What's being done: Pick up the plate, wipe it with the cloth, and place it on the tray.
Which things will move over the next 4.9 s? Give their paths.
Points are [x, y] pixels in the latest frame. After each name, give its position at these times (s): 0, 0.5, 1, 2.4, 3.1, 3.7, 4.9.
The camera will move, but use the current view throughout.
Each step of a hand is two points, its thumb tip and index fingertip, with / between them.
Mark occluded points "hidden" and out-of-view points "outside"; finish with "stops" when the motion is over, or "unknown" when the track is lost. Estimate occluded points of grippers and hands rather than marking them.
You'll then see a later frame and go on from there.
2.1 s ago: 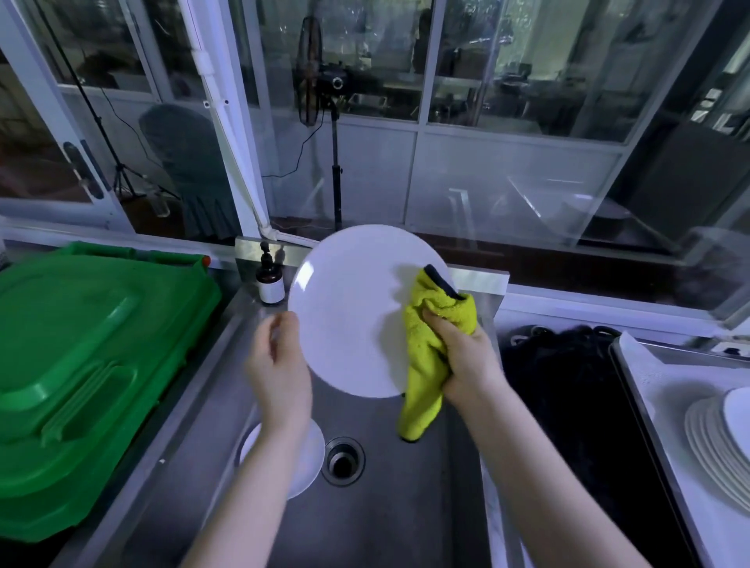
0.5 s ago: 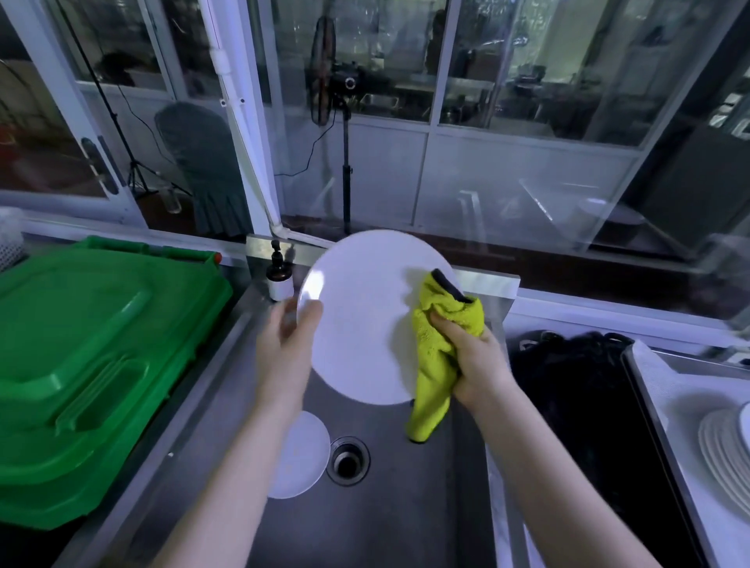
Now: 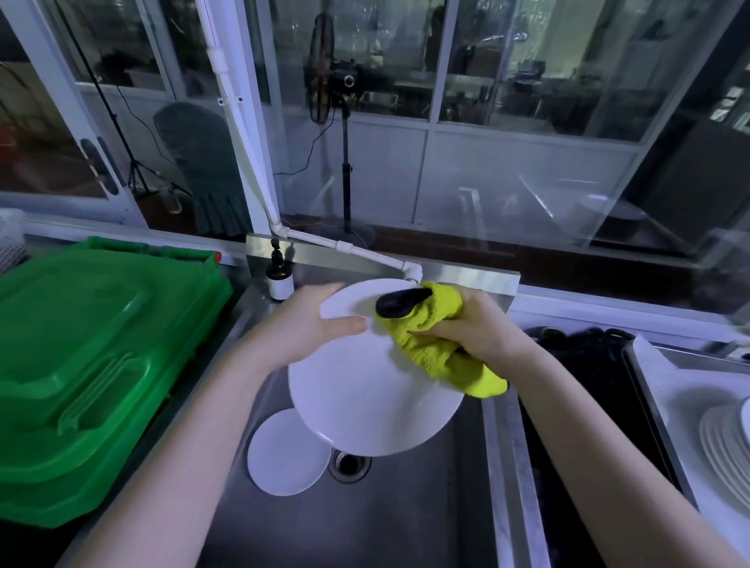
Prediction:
white round plate: [375, 369] [354, 339] [344, 345] [332, 333] [320, 317] [325, 318] [335, 339]
yellow cloth with black trim: [436, 336] [403, 363] [383, 384] [399, 359] [348, 385] [350, 374] [397, 376]
left hand: [368, 324]/[370, 301] [351, 293]/[359, 328] [323, 327]/[335, 325] [296, 328]/[316, 307] [289, 312]/[324, 311] [294, 314]/[339, 324] [296, 330]/[317, 314]
right hand: [413, 330]/[414, 311] [402, 396]/[381, 343] [402, 383]/[385, 326] [406, 351]/[388, 288] [349, 449]/[323, 364] [350, 460]/[307, 372] [407, 424]/[370, 339]

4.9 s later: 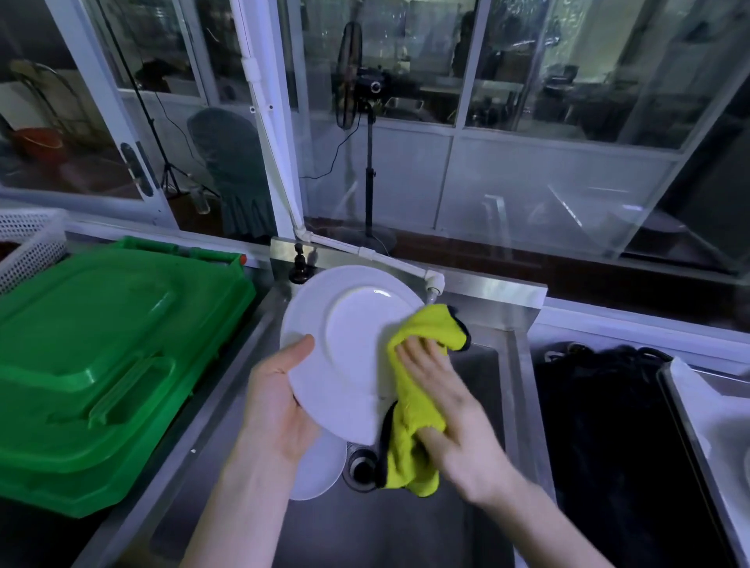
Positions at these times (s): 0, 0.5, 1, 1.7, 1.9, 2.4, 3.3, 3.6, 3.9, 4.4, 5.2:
white round plate: [357, 351] [346, 345] [343, 350] [361, 342] [366, 349] [424, 352] [488, 405] [504, 372] [558, 373] [732, 442] outside
yellow cloth with black trim: [420, 392] [388, 403] [399, 403] [381, 384] [415, 407] [448, 427] [607, 538] [602, 490] [636, 532] outside outside
left hand: [319, 340]/[340, 325] [311, 337]/[336, 325] [310, 341]/[327, 324] [339, 339]/[366, 331] [351, 345]/[377, 333] [409, 353]/[424, 340] [431, 370]/[447, 361] [439, 322]/[442, 330] [469, 348]/[477, 328] [605, 396]/[607, 376] outside
right hand: [428, 442]/[393, 352] [392, 448]/[363, 358] [409, 412]/[384, 338] [376, 427]/[355, 347] [405, 371]/[386, 305] [445, 439]/[421, 353] [580, 469]/[557, 405] [597, 413]/[578, 381] [632, 402]/[626, 420] outside outside

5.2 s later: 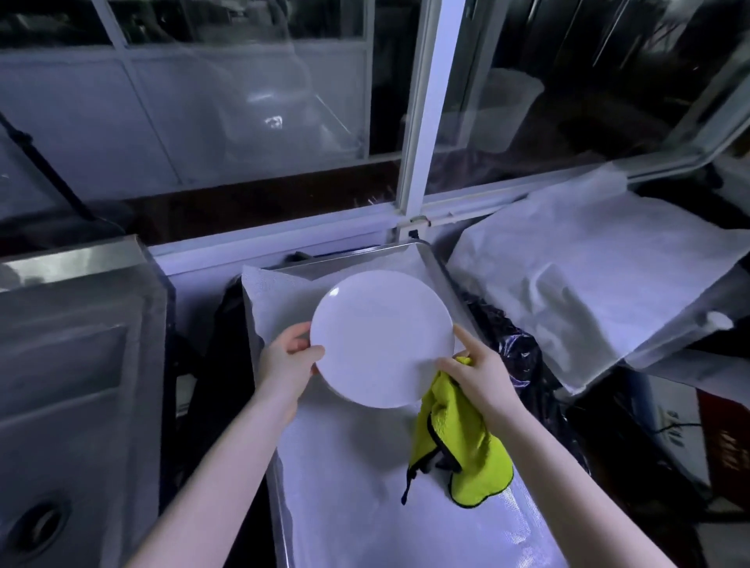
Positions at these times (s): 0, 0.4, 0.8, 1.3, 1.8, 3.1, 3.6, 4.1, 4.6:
white round plate: outside outside outside outside outside [13, 560] [14, 552] outside outside
yellow cloth with black trim: [459, 436] [451, 423] [448, 423] [357, 442] outside outside outside outside outside
left hand: [318, 357]/[320, 327] [324, 353]/[325, 321] [324, 347]/[320, 316] [281, 379]/[280, 365] outside outside outside outside outside
right hand: [442, 363]/[439, 320] [425, 351]/[435, 309] [425, 349]/[439, 310] [340, 352]/[346, 339] outside outside outside outside outside

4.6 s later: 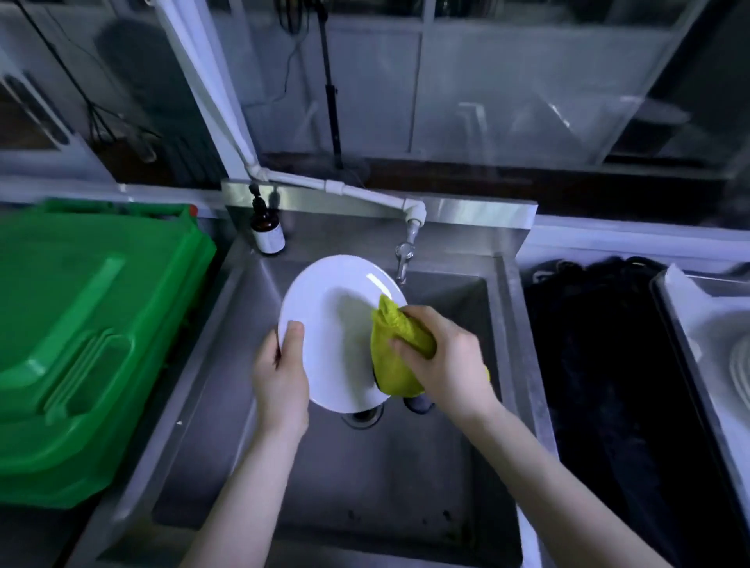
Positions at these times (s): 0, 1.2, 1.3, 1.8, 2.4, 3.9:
white round plate: [346, 334] [381, 298] [380, 297] [355, 297] [346, 304] [383, 320]
yellow cloth with black trim: [401, 349] [391, 252] [396, 250] [415, 294] [387, 316] [410, 289]
left hand: [297, 325]/[310, 342] [276, 284]/[327, 280] [280, 283]/[326, 283] [255, 288]/[289, 283] [255, 293]/[287, 290] [282, 294]/[313, 292]
right hand: [393, 343]/[398, 313] [311, 270]/[296, 224] [318, 255]/[306, 211] [384, 290]/[374, 252] [369, 316]/[358, 277] [384, 248]/[372, 215]

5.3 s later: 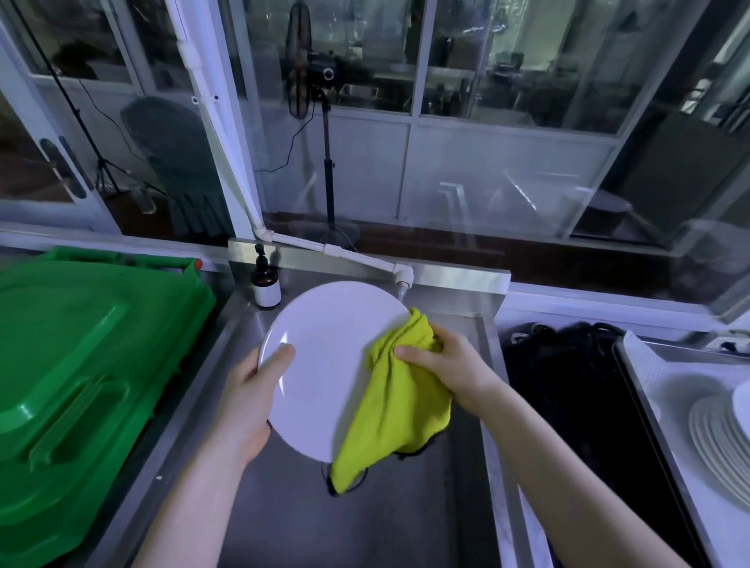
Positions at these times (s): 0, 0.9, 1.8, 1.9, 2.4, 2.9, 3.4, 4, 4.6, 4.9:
white round plate: [342, 370] [353, 419] [382, 388] [379, 381] [364, 379] [375, 351] [369, 397] [350, 404] [363, 359] [363, 378]
yellow cloth with black trim: [395, 398] [417, 412] [441, 388] [435, 380] [427, 397] [403, 406] [432, 389] [420, 405] [388, 418] [429, 385]
left hand: [290, 347]/[303, 340] [365, 353]/[380, 348] [352, 340]/[351, 331] [345, 335]/[343, 334] [348, 328]/[343, 320] [331, 352]/[329, 342] [360, 355]/[356, 347] [352, 358]/[350, 344] [301, 339]/[296, 331] [328, 323]/[321, 327]
right hand: [394, 355]/[398, 333] [400, 377]/[393, 339] [417, 341]/[420, 317] [421, 332]/[421, 306] [420, 353]/[419, 326] [438, 359]/[435, 343] [401, 354]/[404, 332] [397, 370]/[397, 343] [422, 373]/[419, 356] [416, 340]/[416, 320]

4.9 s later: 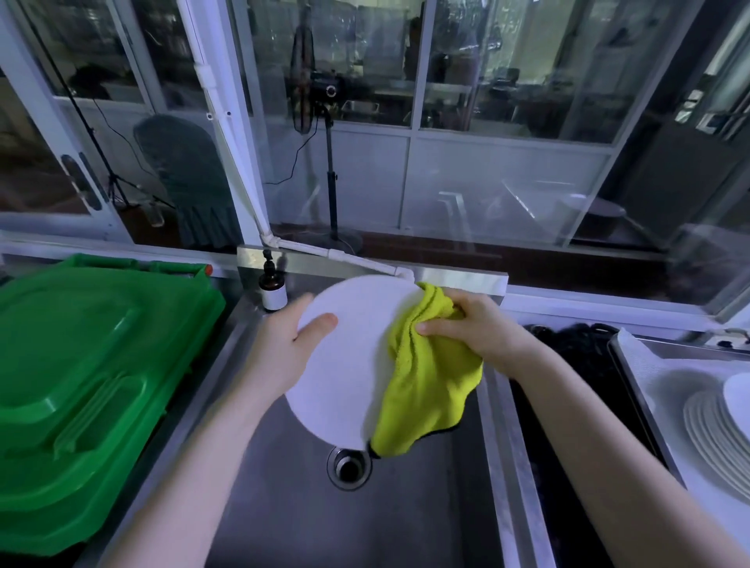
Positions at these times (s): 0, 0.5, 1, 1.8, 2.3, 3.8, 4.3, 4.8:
white round plate: [366, 363] [362, 342] [354, 380] [350, 366] [366, 343] [332, 349] [328, 374] [322, 374]
yellow cloth with black trim: [427, 369] [393, 391] [420, 373] [415, 366] [398, 387] [361, 401] [355, 354] [350, 352]
left hand: [334, 313]/[327, 318] [316, 335]/[312, 330] [351, 328]/[336, 301] [334, 315]/[331, 311] [303, 331]/[306, 328] [300, 337]/[301, 329] [310, 339]/[318, 303] [301, 338]/[306, 307]
right hand: [415, 328]/[414, 310] [423, 346]/[419, 333] [398, 338]/[395, 317] [398, 327]/[400, 308] [425, 339]/[423, 327] [379, 368]/[372, 339] [335, 335]/[310, 305] [330, 338]/[296, 304]

